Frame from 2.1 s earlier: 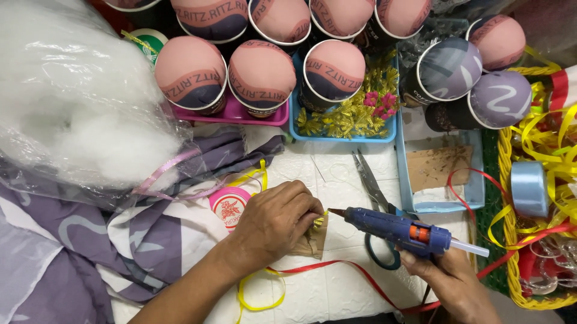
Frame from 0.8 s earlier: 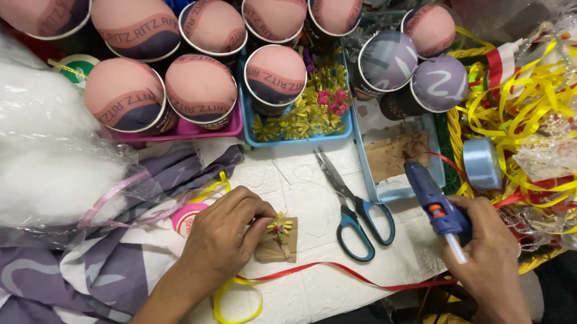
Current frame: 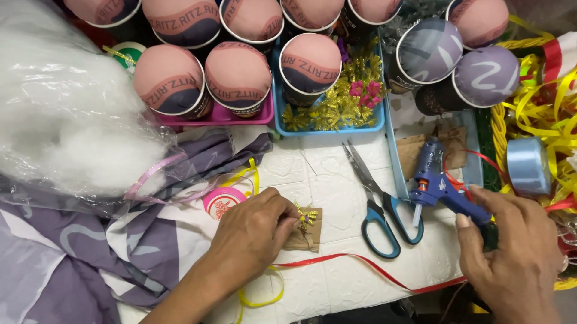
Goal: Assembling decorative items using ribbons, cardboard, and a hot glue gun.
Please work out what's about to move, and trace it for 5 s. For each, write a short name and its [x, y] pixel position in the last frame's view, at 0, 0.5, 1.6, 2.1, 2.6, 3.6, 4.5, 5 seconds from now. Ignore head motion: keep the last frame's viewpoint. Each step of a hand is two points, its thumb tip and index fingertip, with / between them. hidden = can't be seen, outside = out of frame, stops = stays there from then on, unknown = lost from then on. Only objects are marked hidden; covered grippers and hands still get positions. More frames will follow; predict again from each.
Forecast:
left hand: [295, 222]/[290, 218] [295, 216]/[291, 221] [289, 208]/[276, 214] [291, 207]/[276, 212] [289, 205]/[276, 210] [282, 209]/[281, 207] [286, 213]/[282, 204] [296, 205]/[279, 216]
right hand: [463, 218]/[477, 189] [339, 236]/[337, 228] [329, 232]/[323, 221] stops

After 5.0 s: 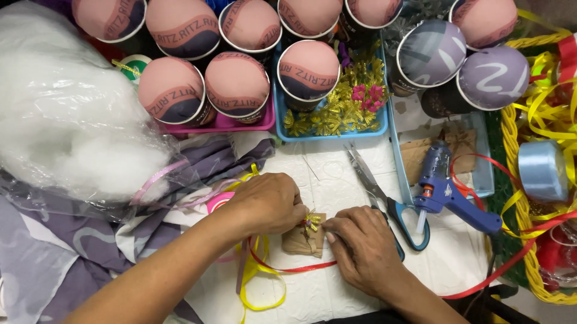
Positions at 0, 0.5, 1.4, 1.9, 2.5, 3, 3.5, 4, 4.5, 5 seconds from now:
small gold tinsel bow ornament: [311, 222] [305, 220] [314, 228] [313, 228] [303, 231] [303, 229] [310, 226] [315, 222] [321, 228] [315, 225]
left hand: [299, 210]/[282, 221] [290, 221]/[298, 193] [298, 238]/[297, 236] [302, 231]/[299, 220] [301, 240]/[305, 218] [302, 238]/[304, 215] [308, 230]/[303, 227] [310, 231]/[308, 227] [311, 237]/[315, 231] [306, 239]/[312, 232]
right hand: [331, 233]/[326, 225] [330, 232]/[326, 221] [335, 237]/[329, 209] [327, 233]/[320, 227] [318, 232]/[314, 236] [314, 233]/[312, 238] [322, 229]/[319, 236] [327, 228]/[325, 239] [332, 236]/[324, 240] [329, 232]/[326, 243]

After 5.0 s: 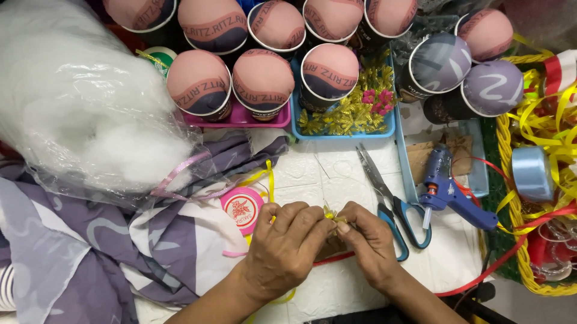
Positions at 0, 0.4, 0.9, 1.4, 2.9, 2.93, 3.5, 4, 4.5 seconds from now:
small gold tinsel bow ornament: [330, 216] [337, 225] [336, 232] [341, 235] [327, 214] [328, 215] [327, 220] [326, 217] [329, 221]
left hand: [326, 227]/[330, 221] [335, 234]/[333, 230] [334, 243]/[332, 234] [339, 248]/[341, 246] [323, 218]/[317, 216] [324, 219]/[318, 218] [330, 227]/[322, 223] [321, 221]/[314, 227] [326, 226]/[323, 228]
right hand: [342, 224]/[337, 234] [345, 229]/[339, 233] [356, 238]/[337, 253] [347, 237]/[353, 256] [333, 232]/[339, 232] [332, 231]/[338, 231] [337, 226]/[341, 235] [336, 228]/[338, 236] [334, 232]/[338, 240]

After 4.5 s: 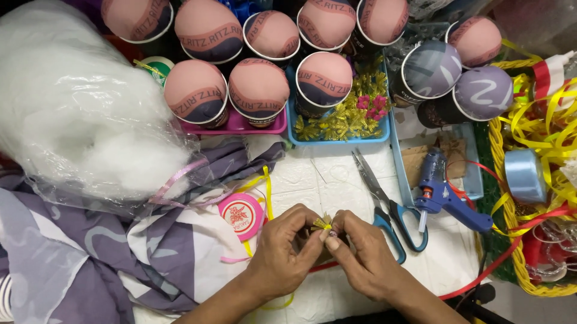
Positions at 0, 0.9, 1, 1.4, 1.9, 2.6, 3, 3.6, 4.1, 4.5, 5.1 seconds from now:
small gold tinsel bow ornament: [325, 226] [323, 232] [324, 231] [327, 232] [331, 234] [327, 228] [335, 237] [334, 236] [335, 235] [335, 238] [340, 245]
left hand: [322, 231]/[319, 234] [324, 236]/[324, 238] [322, 235]/[323, 237] [325, 238]/[326, 239] [332, 239]/[332, 243] [326, 234]/[326, 236] [336, 243]/[333, 244] [336, 250]/[334, 231] [332, 251]/[332, 245] [335, 255]/[334, 249] [339, 263]/[342, 263]
right hand: [330, 237]/[334, 245] [337, 238]/[342, 248] [332, 237]/[338, 248] [336, 239]/[345, 249] [346, 241]/[348, 250] [343, 229]/[343, 241] [351, 238]/[341, 241] [347, 237]/[345, 247] [346, 245]/[343, 250] [350, 247]/[347, 239] [355, 254]/[353, 252]

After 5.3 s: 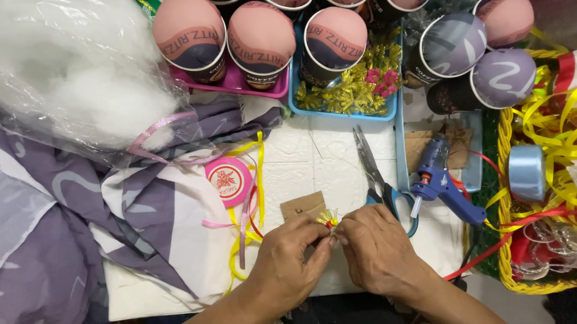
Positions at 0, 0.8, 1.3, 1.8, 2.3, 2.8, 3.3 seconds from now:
small gold tinsel bow ornament: [330, 221] [333, 234] [339, 228] [345, 232] [337, 236] [336, 223] [332, 215]
left hand: [331, 240]/[335, 238] [328, 251]/[325, 261] [340, 239]/[330, 251] [341, 243]/[335, 249] [332, 249]/[322, 263] [335, 232]/[324, 239] [332, 229]/[323, 219]
right hand: [344, 233]/[342, 231] [351, 243]/[354, 248] [346, 230]/[354, 245] [351, 236]/[367, 244] [356, 251]/[346, 233] [345, 226]/[356, 242] [356, 246]/[363, 252]

